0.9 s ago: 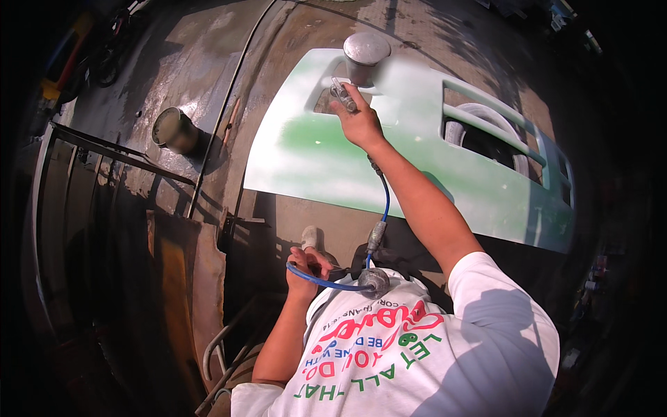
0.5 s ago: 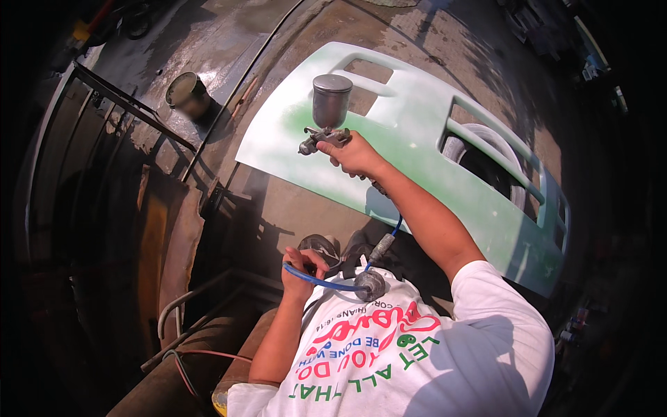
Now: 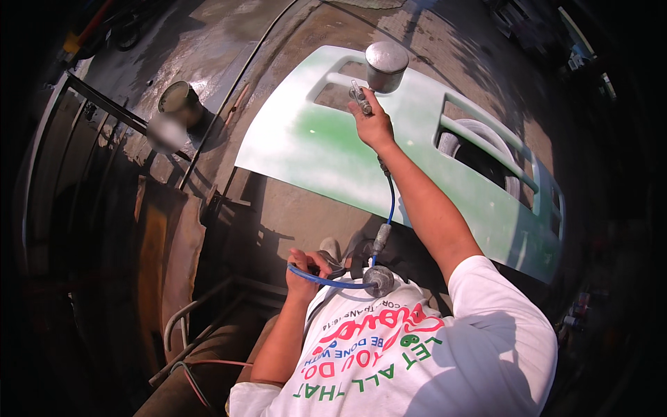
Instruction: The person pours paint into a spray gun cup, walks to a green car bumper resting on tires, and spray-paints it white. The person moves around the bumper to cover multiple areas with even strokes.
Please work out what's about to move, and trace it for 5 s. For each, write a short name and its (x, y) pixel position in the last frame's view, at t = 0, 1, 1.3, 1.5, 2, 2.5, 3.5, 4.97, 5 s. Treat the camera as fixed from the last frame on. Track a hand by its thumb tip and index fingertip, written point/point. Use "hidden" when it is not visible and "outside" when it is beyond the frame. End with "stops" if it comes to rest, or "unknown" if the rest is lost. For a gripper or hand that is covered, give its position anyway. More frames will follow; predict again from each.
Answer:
metal spray gun with paint cup: (370, 89) (385, 117) (373, 159) (405, 131) (414, 153) (449, 132) (478, 138) (487, 185) (490, 182)
blue air hose with filter: (354, 286) (379, 281) (393, 279) (405, 282) (422, 284) (430, 291) (445, 294) (478, 311) (479, 312)
left hand: (289, 249)/(327, 270) (314, 245)/(340, 273) (330, 246)/(354, 272) (344, 252)/(367, 276) (363, 263)/(383, 283) (373, 270)/(393, 288) (396, 276)/(406, 295) (441, 302)/(442, 314) (442, 303)/(442, 315)
right hand: (348, 106)/(359, 97) (368, 138)/(375, 126) (369, 182)/(373, 175) (390, 153)/(394, 144) (402, 174)/(401, 160) (432, 151)/(433, 141) (462, 152)/(464, 141) (479, 207)/(473, 201) (483, 199)/(477, 193)

